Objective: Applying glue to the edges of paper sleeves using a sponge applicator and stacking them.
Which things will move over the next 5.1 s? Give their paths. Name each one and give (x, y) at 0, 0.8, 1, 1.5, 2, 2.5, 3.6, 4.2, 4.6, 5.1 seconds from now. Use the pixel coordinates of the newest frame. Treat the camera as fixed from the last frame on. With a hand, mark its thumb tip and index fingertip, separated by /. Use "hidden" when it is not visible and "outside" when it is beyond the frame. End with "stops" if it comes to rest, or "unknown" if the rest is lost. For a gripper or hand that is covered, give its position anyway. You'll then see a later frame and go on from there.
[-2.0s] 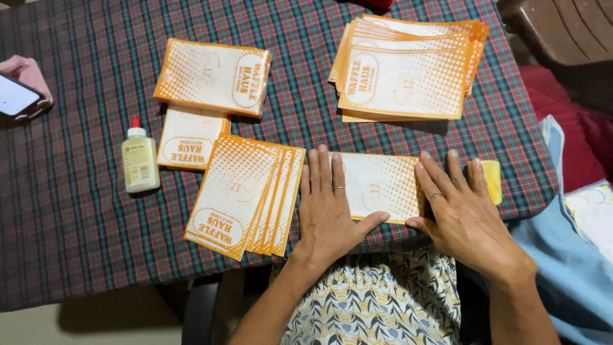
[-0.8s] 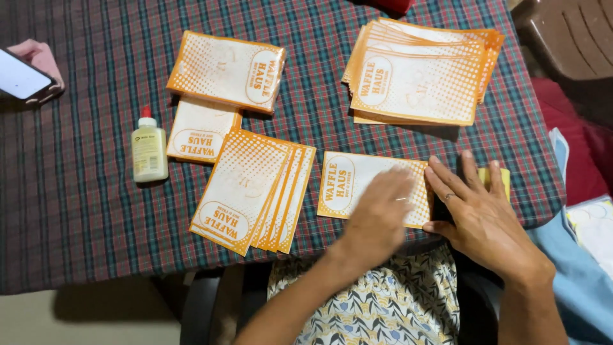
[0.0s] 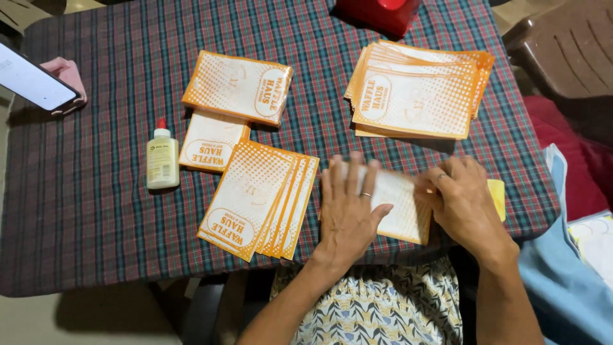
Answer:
orange and white Waffle Haus paper sleeve: (377, 203) (415, 100) (418, 107) stops
orange and white Waffle Haus paper sleeve: (245, 199) (238, 192) (250, 196) (392, 184) (389, 185) (385, 189) (379, 189) (376, 189) (375, 187) (376, 177)
yellow glue applicator bottle with blue tip: (495, 199) (495, 199) (495, 199) (495, 199) (495, 199) (495, 199) (495, 199) (495, 199) (495, 199) (495, 176)
left hand: (392, 206)/(374, 162) (248, 181)/(232, 166) (297, 171)/(286, 159) (404, 220)/(392, 219) (373, 194)/(378, 191) (399, 211)/(409, 222) (413, 197)/(416, 196) (422, 223)/(410, 202) (419, 217)/(406, 196) (415, 216)/(408, 163)
right hand: (426, 187)/(430, 186) (444, 119)/(438, 131) (449, 119)/(443, 130) (422, 198)/(427, 198) (422, 224)/(459, 188) (458, 232)/(435, 195) (437, 213)/(435, 216) (434, 212)/(430, 211) (471, 205)/(490, 200) (492, 180)/(505, 166)

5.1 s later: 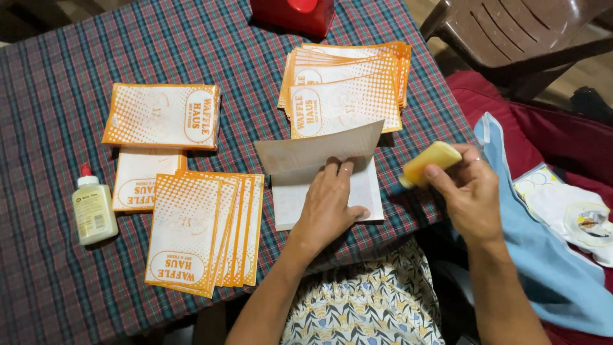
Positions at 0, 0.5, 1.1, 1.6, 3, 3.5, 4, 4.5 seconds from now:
yellow glue applicator bottle with blue tip: (429, 165) (405, 152) (411, 197) (430, 204) (349, 209) (413, 179) (404, 176) (404, 176)
left hand: (369, 214)/(351, 164) (366, 220)/(348, 160) (367, 240)/(350, 167) (371, 220)/(345, 178) (339, 180)/(351, 167) (314, 230)/(324, 231) (297, 229)/(308, 218) (292, 227)/(307, 220)
right hand: (429, 167)/(439, 152) (405, 159)/(419, 143) (414, 206)/(422, 190) (434, 213)/(450, 194) (355, 212)/(367, 196) (418, 174)/(426, 150) (377, 223)/(371, 216) (373, 223)/(372, 218)

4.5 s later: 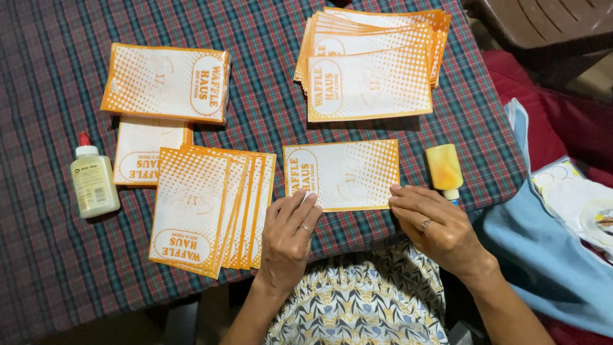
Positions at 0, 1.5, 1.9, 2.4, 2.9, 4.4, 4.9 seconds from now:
orange and white Waffle Haus paper sleeve: (342, 176) (341, 175) (342, 177) (342, 185) (368, 83) (371, 67) (371, 67)
orange and white Waffle Haus paper sleeve: (189, 208) (189, 208) (189, 208) (189, 208) (223, 195) (350, 176) (348, 174)
left hand: (303, 213)/(321, 207) (384, 161)/(380, 138) (315, 165)/(279, 147) (346, 179)/(335, 143) (181, 201)/(172, 184) (410, 224)/(399, 223) (359, 180)/(359, 186)
right hand: (392, 215)/(392, 210) (402, 206)/(387, 146) (400, 208)/(387, 145) (399, 158)/(387, 155) (409, 109)/(399, 102) (414, 181)/(394, 164) (432, 166)/(447, 137)

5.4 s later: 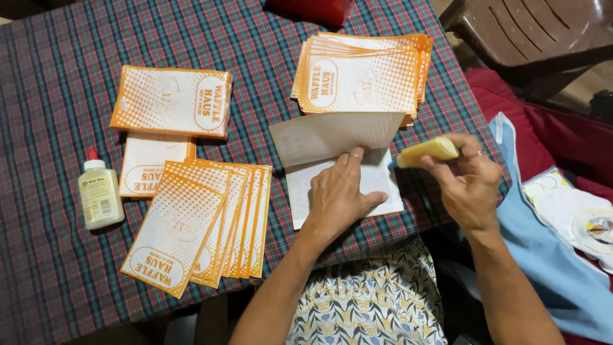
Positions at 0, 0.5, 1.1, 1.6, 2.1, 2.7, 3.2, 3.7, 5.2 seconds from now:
orange and white Waffle Haus paper sleeve: (342, 172) (342, 172) (341, 171) (346, 185) (344, 182) (346, 188) stops
yellow glue applicator bottle with blue tip: (427, 153) (426, 146) (439, 191) (370, 216) (359, 211) (445, 181) stops
left hand: (387, 196)/(361, 153) (390, 200)/(362, 155) (388, 199)/(364, 155) (367, 171)/(360, 178) (353, 172)/(362, 165) (337, 223)/(337, 217) (318, 227)/(330, 217) (313, 227)/(328, 217) (302, 185)/(284, 167)
right hand: (426, 157)/(438, 143) (426, 147)/(440, 137) (439, 198)/(447, 187) (366, 221)/(369, 208) (356, 216)/(366, 199) (434, 185)/(428, 182) (398, 217)/(391, 208) (394, 220)/(391, 210) (399, 210)/(383, 156)

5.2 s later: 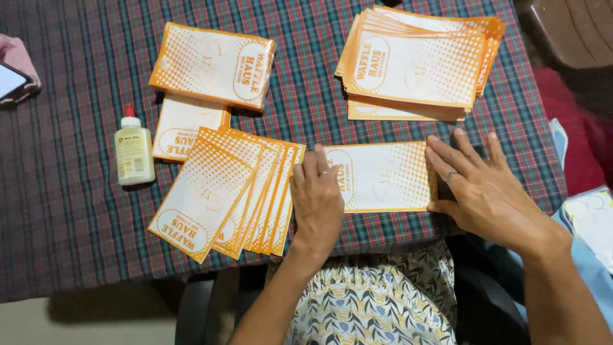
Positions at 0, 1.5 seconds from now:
orange and white Waffle Haus paper sleeve: (375, 177) (387, 192)
left hand: (335, 167)/(320, 146) (393, 193)/(364, 157)
right hand: (434, 207)/(428, 148) (452, 99)/(438, 88)

